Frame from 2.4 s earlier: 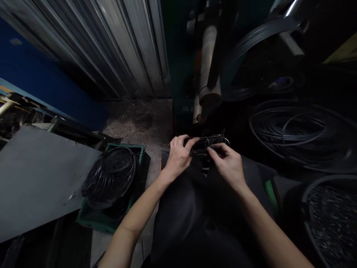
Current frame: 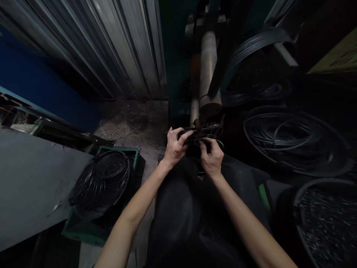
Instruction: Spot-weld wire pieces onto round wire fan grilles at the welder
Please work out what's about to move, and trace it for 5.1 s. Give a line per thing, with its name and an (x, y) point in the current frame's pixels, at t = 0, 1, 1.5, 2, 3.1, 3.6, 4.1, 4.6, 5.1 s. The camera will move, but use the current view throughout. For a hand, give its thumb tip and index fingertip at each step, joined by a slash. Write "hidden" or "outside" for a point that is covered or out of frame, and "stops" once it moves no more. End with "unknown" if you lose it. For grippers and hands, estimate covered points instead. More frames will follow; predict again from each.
round wire fan grille: (199, 134) (213, 174) (209, 176) (210, 175) (208, 157) (201, 156) (202, 152) (200, 151) (199, 146)
short bent wire piece: hidden hidden hidden hidden (222, 158) (223, 152) (232, 170) (207, 152) (203, 146)
left hand: (185, 143)/(191, 131) (200, 184)/(211, 162) (192, 181)/(187, 164) (199, 182)/(200, 160) (192, 164)/(203, 148) (188, 164)/(198, 148) (188, 161)/(195, 145) (187, 160)/(196, 145) (187, 155)/(195, 141)
right hand: (202, 142)/(201, 140) (311, 223)/(321, 246) (337, 236)/(351, 256) (339, 226)/(340, 251) (222, 161)/(221, 160) (224, 155)/(223, 153) (235, 178)/(233, 177) (209, 155)/(207, 156) (204, 151)/(203, 149)

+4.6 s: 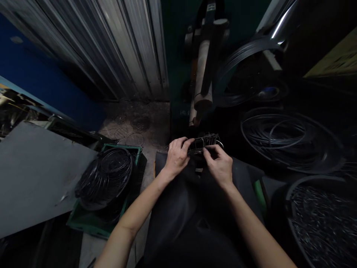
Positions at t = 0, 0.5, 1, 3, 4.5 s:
round wire fan grille: (196, 144) (196, 140) (196, 134) (192, 135) (206, 167)
short bent wire piece: (203, 145) (199, 141) (198, 135) hidden hidden
left hand: (185, 154)/(193, 139) (185, 149)/(192, 136) (186, 143)/(191, 131) (179, 145)/(173, 132) (191, 170)/(203, 156)
right hand: (204, 148)/(203, 149) (200, 145)/(200, 144) (200, 140)/(199, 139) unknown

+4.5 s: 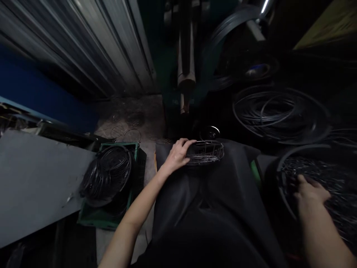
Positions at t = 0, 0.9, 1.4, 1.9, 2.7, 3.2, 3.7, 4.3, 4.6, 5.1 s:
round wire fan grille: (200, 152) (193, 135) (191, 132) (187, 125) (184, 118) stops
short bent wire piece: hidden (201, 133) (193, 128) (188, 123) (186, 117) (186, 122) (187, 118) (187, 118) (186, 119) hidden
left hand: (186, 157)/(195, 141) (182, 144)/(189, 128) (179, 141)/(186, 126) (178, 134)/(182, 122) (176, 127)/(179, 115) (176, 127)/(179, 115) (175, 127)/(178, 115) (176, 126)/(179, 115) (176, 127)/(178, 115) (174, 133)/(163, 120)

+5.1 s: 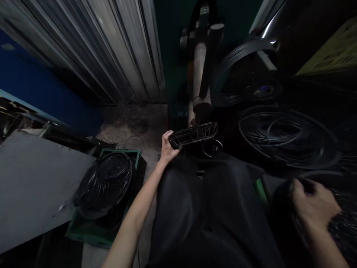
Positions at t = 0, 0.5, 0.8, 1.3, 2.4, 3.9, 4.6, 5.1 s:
round wire fan grille: (193, 135) (205, 166) (206, 169) (205, 167) (196, 148) (195, 133) (193, 135) (202, 164)
short bent wire piece: hidden hidden hidden hidden (202, 146) (196, 135) hidden hidden
left hand: (181, 147)/(172, 133) (184, 174)/(185, 157) (186, 176)/(188, 155) (188, 173)/(185, 152) (186, 157)/(193, 143) (187, 140)/(189, 131) (183, 145)/(175, 130) (188, 170)/(191, 154)
right hand: (291, 181)/(295, 180) (301, 202)/(305, 213) (313, 203)/(327, 219) (318, 202)/(335, 217) (202, 150)/(201, 151) (197, 140)/(196, 139) (254, 162)/(254, 157) (293, 211)/(300, 213)

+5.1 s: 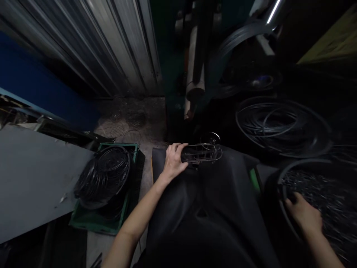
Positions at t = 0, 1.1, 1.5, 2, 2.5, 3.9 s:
round wire fan grille: (197, 153) (197, 143) (191, 137) (189, 128) (190, 125) (188, 128)
short bent wire piece: hidden (206, 144) (195, 136) (191, 127) (191, 124) (192, 125)
left hand: (184, 160)/(187, 144) (184, 151)/(193, 136) (180, 146)/(189, 132) (180, 139)/(187, 128) (179, 135)/(186, 124) (181, 135)/(184, 120)
right hand: (282, 195)/(289, 197) (205, 147)/(206, 148) (195, 138)/(195, 139) (192, 132)/(193, 132) (192, 128)/(193, 128) (193, 127)/(193, 127)

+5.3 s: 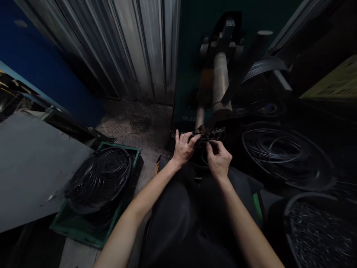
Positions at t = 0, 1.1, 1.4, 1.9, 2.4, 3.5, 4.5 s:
round wire fan grille: (200, 137) (202, 136) (202, 136) (203, 137) (201, 137) (202, 159) (210, 168)
left hand: (192, 145)/(199, 135) (193, 145)/(198, 136) (195, 146)/(198, 137) (194, 146)/(197, 135) (195, 145)/(198, 135) (186, 165)/(188, 150) (195, 173)/(206, 160)
right hand: (208, 143)/(207, 142) (208, 143)/(206, 142) (208, 144)/(207, 143) (207, 143)/(207, 142) (208, 143)/(207, 142) (294, 228)/(306, 242) (230, 180)/(228, 178)

